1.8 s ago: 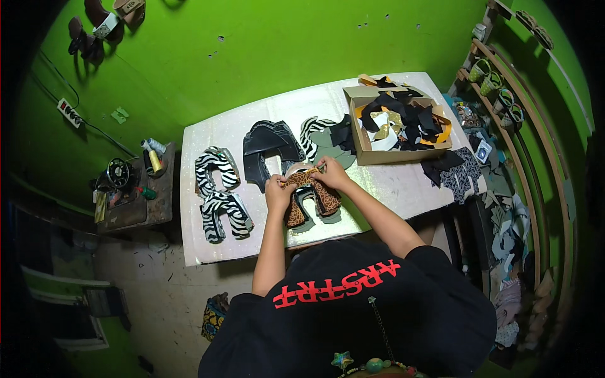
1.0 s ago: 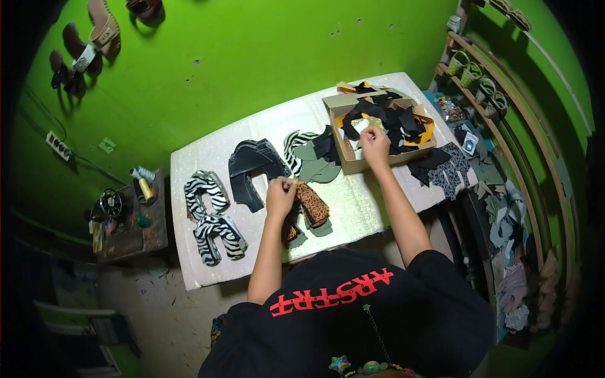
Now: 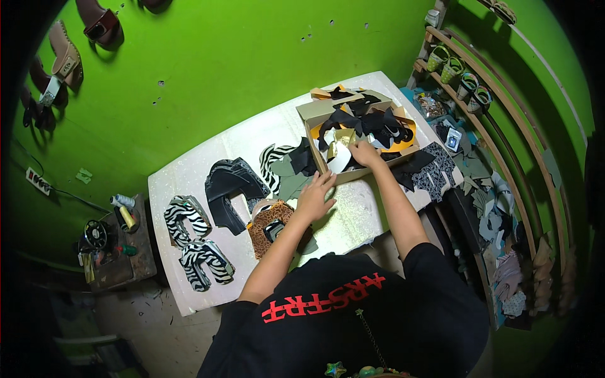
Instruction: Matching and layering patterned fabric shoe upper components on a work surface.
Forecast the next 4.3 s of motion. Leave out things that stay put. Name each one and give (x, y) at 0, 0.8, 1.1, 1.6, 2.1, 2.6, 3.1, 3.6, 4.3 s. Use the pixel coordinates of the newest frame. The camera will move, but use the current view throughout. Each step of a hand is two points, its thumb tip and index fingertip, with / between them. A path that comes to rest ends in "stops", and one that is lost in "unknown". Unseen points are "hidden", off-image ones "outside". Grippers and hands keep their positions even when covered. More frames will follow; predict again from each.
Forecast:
gold glitter piece with white backing: (339, 149) (362, 119) (364, 103) (368, 142) stops
left hand: (333, 202)/(335, 176) (337, 201)/(337, 176) (337, 201)/(337, 175) (335, 202)/(335, 177) (336, 203)/(336, 176) (339, 205)/(338, 177) (345, 207)/(342, 179) (348, 197)/(345, 176) (318, 192)/(314, 199)
right hand: (346, 149)/(355, 148) (384, 108)/(384, 104) (375, 114)/(372, 111) (356, 116)/(358, 114) (347, 137)/(350, 131) (340, 138)/(343, 133) (370, 94)/(373, 94) (377, 79)/(378, 86) (319, 191)/(317, 166)

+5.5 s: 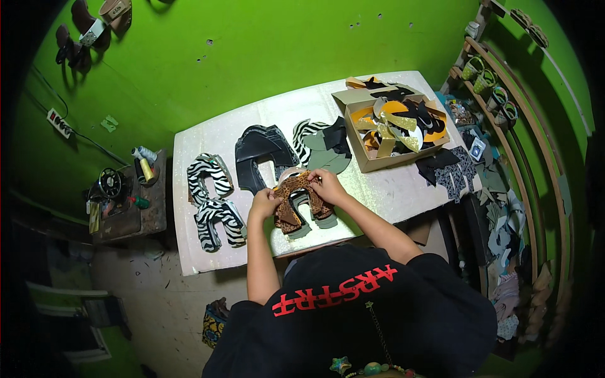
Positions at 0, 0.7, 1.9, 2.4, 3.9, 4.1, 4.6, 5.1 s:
leopard-print shoe upper: (295, 185) (297, 185) (311, 189) stops
olive green fabric piece: hidden (319, 156) (318, 152) (314, 153) (303, 180) stops
black speckled shoe upper: (335, 135) (335, 135) (335, 135) (335, 135) (335, 135) (333, 131) (332, 129) (332, 152)
left hand: (283, 200)/(278, 199) (285, 198)/(272, 189) (298, 190)/(293, 186) (294, 179)/(293, 182) (303, 187)/(296, 181) (303, 190)/(296, 184) (303, 187)/(296, 181) (302, 179)/(296, 172)
right hand: (313, 185)/(312, 180) (313, 189)/(314, 178) (328, 163)/(334, 160) (322, 150)/(326, 146) (334, 147)/(333, 142) (336, 148)/(333, 144) (342, 118)/(341, 118) (329, 145)/(323, 122)

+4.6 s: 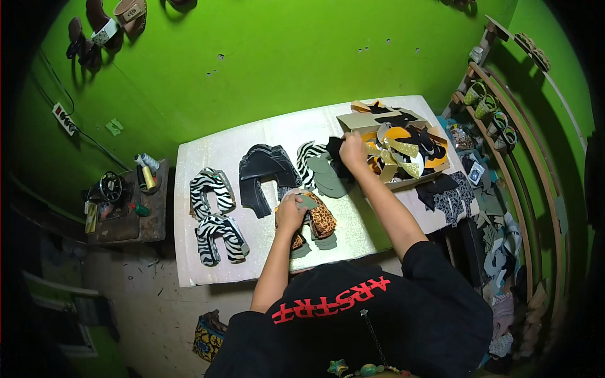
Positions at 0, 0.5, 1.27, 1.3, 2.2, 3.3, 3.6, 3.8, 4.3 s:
black speckled shoe upper: (337, 154) (342, 186) (306, 222) (306, 222) (317, 215) (324, 221) stops
zebra-print fabric piece: (304, 157) (304, 157) (304, 157) (304, 157) (304, 157) (304, 157) (314, 156) (319, 157) (310, 185)
left hand: (305, 209)/(298, 203) (304, 201)/(299, 194) (282, 224)/(276, 223) (281, 224)/(275, 223) (302, 211)/(296, 207) (303, 210)/(296, 207) (303, 210)/(296, 207) (308, 206)/(299, 206) (302, 199)/(304, 196)
right hand: (347, 143)/(346, 143) (334, 171)/(330, 147) (312, 209)/(313, 194) (311, 210)/(313, 199) (318, 200)/(324, 200) (318, 175)/(320, 172) (340, 159)/(340, 162) (340, 166)/(341, 167) (316, 195)/(323, 177)

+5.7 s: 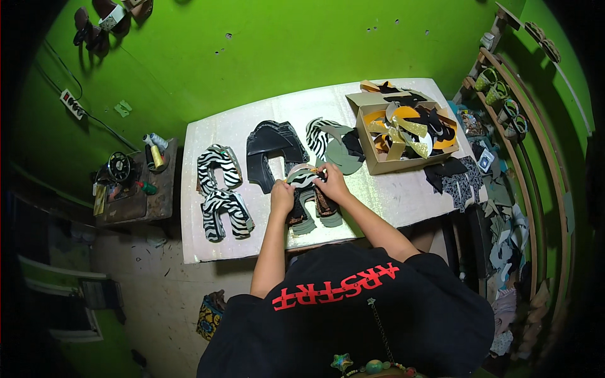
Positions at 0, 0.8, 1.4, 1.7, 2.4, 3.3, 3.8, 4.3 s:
gold glitter piece with white backing: (412, 134) (412, 134) (409, 131) (404, 120) (403, 132) (411, 128) (408, 124) (408, 124)
left hand: (294, 187)/(286, 189) (312, 180)/(310, 178) (322, 184)/(317, 179) (336, 177)/(327, 176) (375, 184)/(381, 161) (375, 187)/(381, 161) (376, 187)/(383, 161) (373, 183)/(378, 161)
right hand: (314, 182)/(322, 172) (338, 160)/(340, 154) (391, 149)/(403, 134) (393, 127)/(403, 117) (404, 151)/(406, 137) (427, 102)/(428, 104) (384, 142)/(381, 138) (413, 140)/(423, 126)

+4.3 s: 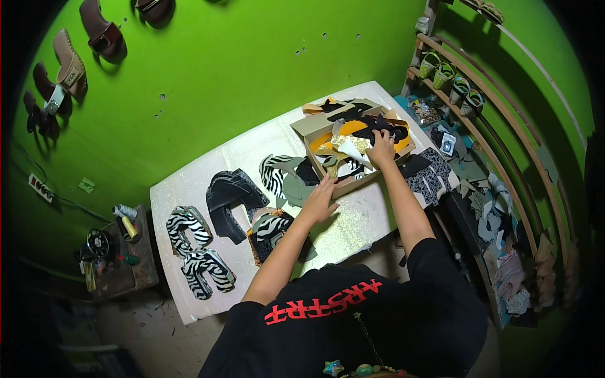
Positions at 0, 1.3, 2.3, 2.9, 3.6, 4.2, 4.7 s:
black speckled shoe upper: (376, 127) (346, 112) (336, 129) (330, 144) (320, 143) (308, 167) (308, 171)
right hand: (368, 151)/(376, 133) (358, 119)/(363, 108) (343, 121)/(342, 114) (334, 119)/(332, 99) (332, 113)/(335, 102) (330, 137)/(326, 128) (302, 169)/(303, 152)

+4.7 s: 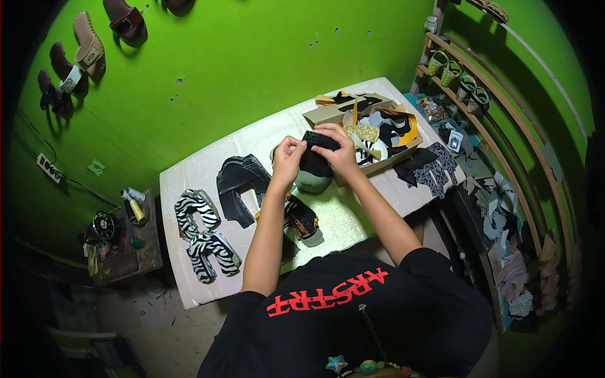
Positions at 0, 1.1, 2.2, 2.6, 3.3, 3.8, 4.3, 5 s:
black speckled shoe upper: (318, 154) (285, 171) (290, 187) (279, 215) (288, 220) stops
black fabric piece: hidden (360, 149) (311, 159) stops
olive green fabric piece: hidden hidden hidden (300, 175) (302, 176) (302, 177) (285, 178) (275, 209)
left hand: (304, 144)/(302, 148) (270, 158)/(271, 160) (278, 181)/(276, 173) (267, 221)/(259, 219) (285, 223)/(267, 194) (284, 218)/(276, 193) (283, 186)/(281, 180) (269, 217)/(266, 215)
right hand: (312, 152)/(314, 137) (369, 142)/(367, 144) (309, 186)/(309, 180) (298, 198)/(302, 190) (305, 192)/(307, 187) (308, 182)/(310, 177) (291, 182)/(290, 179) (286, 205)/(283, 196)

